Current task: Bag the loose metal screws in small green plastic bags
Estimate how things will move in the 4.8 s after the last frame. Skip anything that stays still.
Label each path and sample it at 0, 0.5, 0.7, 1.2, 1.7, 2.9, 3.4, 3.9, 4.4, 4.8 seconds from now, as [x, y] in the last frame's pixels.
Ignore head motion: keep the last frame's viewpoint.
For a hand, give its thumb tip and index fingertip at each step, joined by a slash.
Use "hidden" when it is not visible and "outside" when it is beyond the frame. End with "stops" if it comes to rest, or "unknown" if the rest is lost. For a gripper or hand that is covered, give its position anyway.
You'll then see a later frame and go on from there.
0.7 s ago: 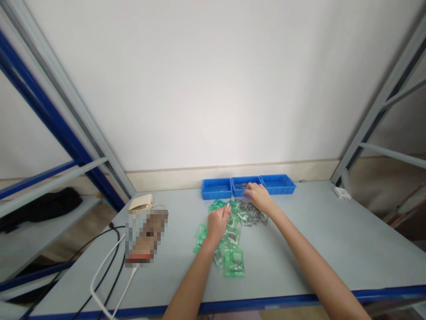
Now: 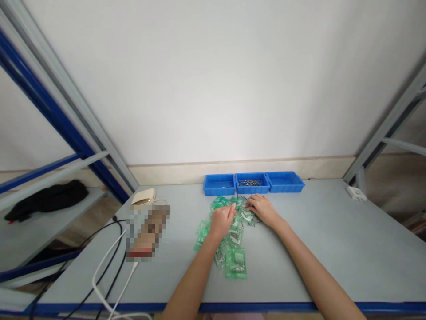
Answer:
left hand: [233, 205]/[235, 218] [238, 206]/[239, 202] [244, 203]/[244, 201] [244, 202]/[242, 203] [244, 203]/[241, 205] [245, 204]/[244, 206] [245, 204]/[243, 206] [244, 203]/[243, 206] [240, 198]/[241, 206] [233, 194]/[237, 203]
right hand: [247, 209]/[247, 208] [250, 200]/[250, 202] [250, 198]/[249, 201] [248, 200]/[248, 201] [247, 203]/[246, 202] [248, 201]/[248, 209] [247, 202]/[247, 208] [247, 203]/[247, 207] [247, 193]/[246, 195] [250, 201]/[250, 199]

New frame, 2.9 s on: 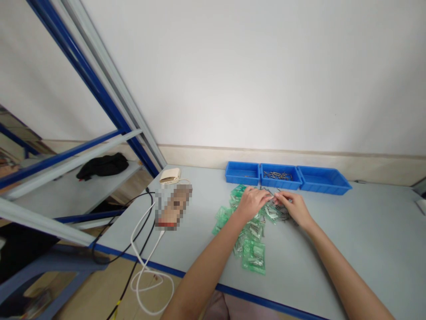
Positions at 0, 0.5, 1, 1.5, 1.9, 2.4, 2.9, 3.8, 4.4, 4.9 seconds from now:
left hand: [270, 197]/[268, 199] [270, 197]/[268, 198] [269, 196]/[267, 199] [265, 190]/[265, 198] [258, 185]/[260, 194] [268, 194]/[267, 190] [268, 196]/[265, 198] [271, 198]/[268, 198] [271, 199]/[267, 200] [269, 197]/[263, 200]
right hand: [274, 194]/[273, 202] [273, 195]/[272, 201] [273, 196]/[272, 200] [274, 186]/[272, 188] [276, 194]/[275, 192] [273, 195]/[272, 196] [273, 196]/[272, 198] [273, 196]/[273, 199] [274, 195]/[275, 206] [272, 200]/[270, 200]

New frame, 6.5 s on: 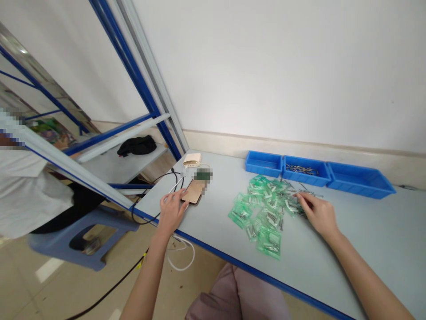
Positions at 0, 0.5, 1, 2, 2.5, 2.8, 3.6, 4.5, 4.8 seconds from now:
left hand: [187, 200]/[186, 190] [189, 202]/[187, 191] [192, 205]/[191, 195] [191, 209]/[190, 198] [197, 212]/[194, 198] [194, 212]/[192, 199] [200, 204]/[200, 194] [284, 191]/[284, 192] [288, 194]/[288, 191]
right hand: [298, 197]/[295, 197] [297, 199]/[293, 198] [295, 199]/[291, 199] [294, 200]/[291, 199] [294, 200]/[291, 199] [294, 200]/[291, 198] [296, 206]/[297, 203] [302, 196]/[295, 193] [303, 194]/[301, 196]

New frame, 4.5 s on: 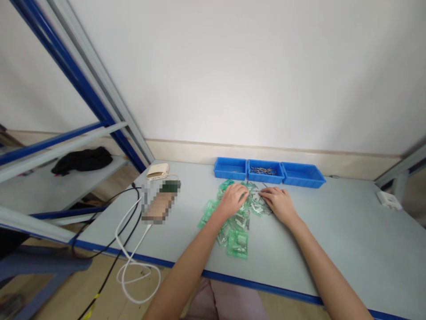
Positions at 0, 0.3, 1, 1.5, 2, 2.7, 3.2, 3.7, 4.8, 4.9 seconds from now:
left hand: [248, 194]/[249, 195] [252, 196]/[252, 194] [254, 199]/[251, 199] [255, 199]/[252, 200] [255, 199]/[252, 199] [255, 200]/[252, 200] [253, 200]/[251, 199] [255, 201]/[252, 200] stops
right hand: [265, 196]/[259, 194] [265, 194]/[264, 196] [258, 195]/[256, 194] [257, 197]/[256, 199] [258, 197]/[258, 202] [259, 196]/[258, 203] [259, 198]/[260, 205] stops

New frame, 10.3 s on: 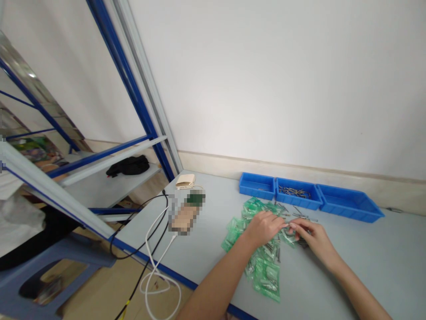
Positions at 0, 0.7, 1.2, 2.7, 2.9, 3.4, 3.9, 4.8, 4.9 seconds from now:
metal screw: [288, 223] [285, 222] [290, 190] hidden hidden hidden hidden hidden hidden
left hand: [286, 227]/[280, 226] [286, 226]/[279, 224] [274, 210]/[271, 214] [196, 226]/[195, 213] [214, 223]/[213, 209] [201, 232]/[202, 220] [182, 236]/[182, 223] [188, 222]/[187, 212] [188, 222]/[188, 212]
right hand: [290, 225]/[288, 230] [288, 226]/[285, 227] [294, 190]/[293, 199] [302, 230]/[297, 232] [304, 227]/[298, 228] [294, 218]/[291, 219] [295, 219]/[292, 218] [297, 220]/[296, 224] [297, 220]/[296, 223]

